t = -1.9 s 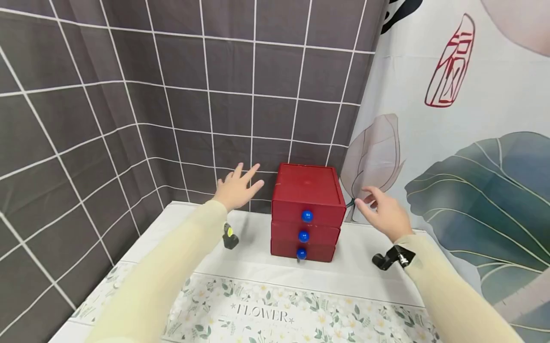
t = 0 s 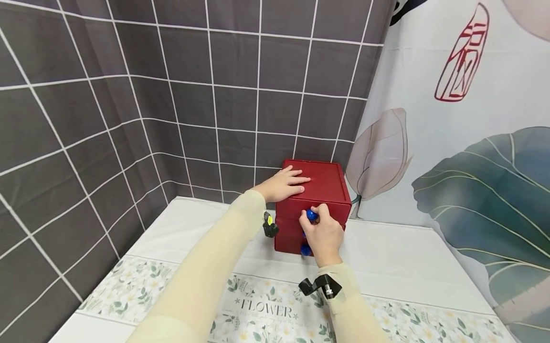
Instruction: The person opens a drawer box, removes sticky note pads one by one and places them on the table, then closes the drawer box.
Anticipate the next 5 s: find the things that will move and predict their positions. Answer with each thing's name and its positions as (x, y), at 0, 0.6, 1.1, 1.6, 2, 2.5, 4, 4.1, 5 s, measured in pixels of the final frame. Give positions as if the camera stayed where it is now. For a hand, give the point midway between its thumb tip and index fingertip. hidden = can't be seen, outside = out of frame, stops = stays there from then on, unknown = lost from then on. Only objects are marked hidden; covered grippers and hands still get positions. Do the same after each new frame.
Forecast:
red drawer with blue knob: (312, 211) (312, 216) (313, 219) (313, 224) (313, 225) (313, 230) (314, 236) stops
right hand: (312, 211) (312, 219) (312, 226) (312, 230) (312, 234) (312, 238) (312, 248) (312, 246) (317, 230)

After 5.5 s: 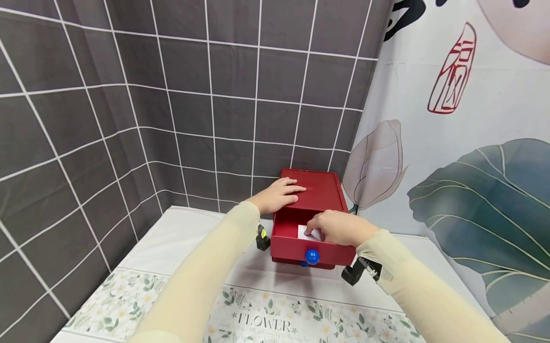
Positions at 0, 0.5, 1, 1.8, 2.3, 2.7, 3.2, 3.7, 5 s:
pale blue sticky note pad: (309, 233) (310, 231) (315, 230) (347, 215) (369, 220) (372, 234) (366, 257) (364, 261) (361, 244)
right hand: (316, 243) (314, 242) (323, 232) (358, 215) (380, 220) (381, 236) (371, 258) (367, 268) (364, 251)

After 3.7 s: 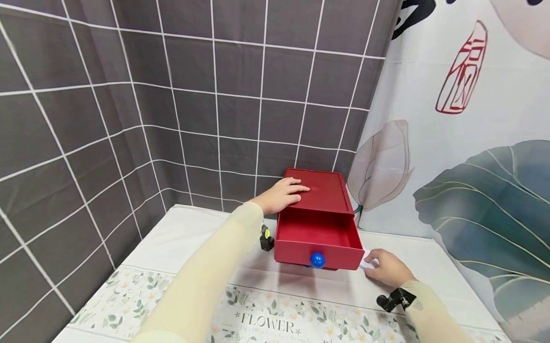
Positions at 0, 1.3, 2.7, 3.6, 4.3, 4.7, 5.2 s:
red drawer with blue knob: (318, 250) (318, 250) (317, 249) (316, 245) (315, 231) (315, 224) (315, 221)
pale blue sticky note pad: (369, 263) (365, 245) (369, 248) stops
right hand: (371, 269) (369, 253) (318, 261) (315, 258) (313, 239) (313, 231) (312, 226)

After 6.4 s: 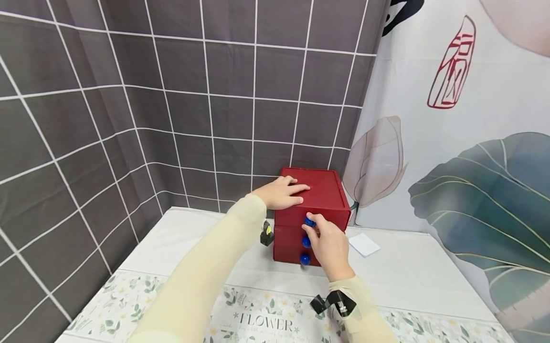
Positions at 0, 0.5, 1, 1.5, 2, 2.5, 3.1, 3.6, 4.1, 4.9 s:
red drawer with blue knob: (306, 238) (306, 238) (306, 238) (306, 238) (310, 239) (310, 239) (311, 248) (312, 255) (310, 265) (311, 268)
right hand: (309, 221) (310, 222) (312, 226) (311, 236) (306, 239) (309, 240) (310, 252) (311, 260) (310, 269) (308, 278)

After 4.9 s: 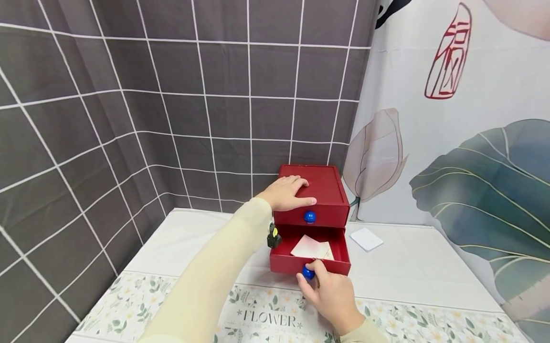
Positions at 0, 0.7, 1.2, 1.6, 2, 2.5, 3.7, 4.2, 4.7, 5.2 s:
pink sticky note pad: (308, 248) (308, 248) (301, 248) (299, 246) (299, 247) (311, 240) (366, 261) (363, 266) (361, 268) (360, 270)
right hand: (307, 274) (316, 247) (314, 251) (313, 252) (312, 249) (330, 239) (383, 257) (378, 265) (380, 267) (379, 257)

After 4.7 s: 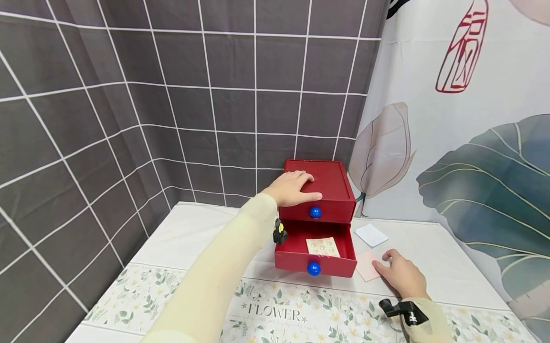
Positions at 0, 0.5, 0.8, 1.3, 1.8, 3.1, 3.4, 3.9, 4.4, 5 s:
cream patterned sticky note pad: (322, 247) (322, 247) (322, 247) (322, 247) (318, 247) (318, 236) (321, 235) (357, 229) (395, 243) (396, 259)
right hand: (385, 264) (385, 254) (372, 236) (330, 248) (327, 255) (325, 241) (327, 240) (368, 229) (403, 245) (402, 264)

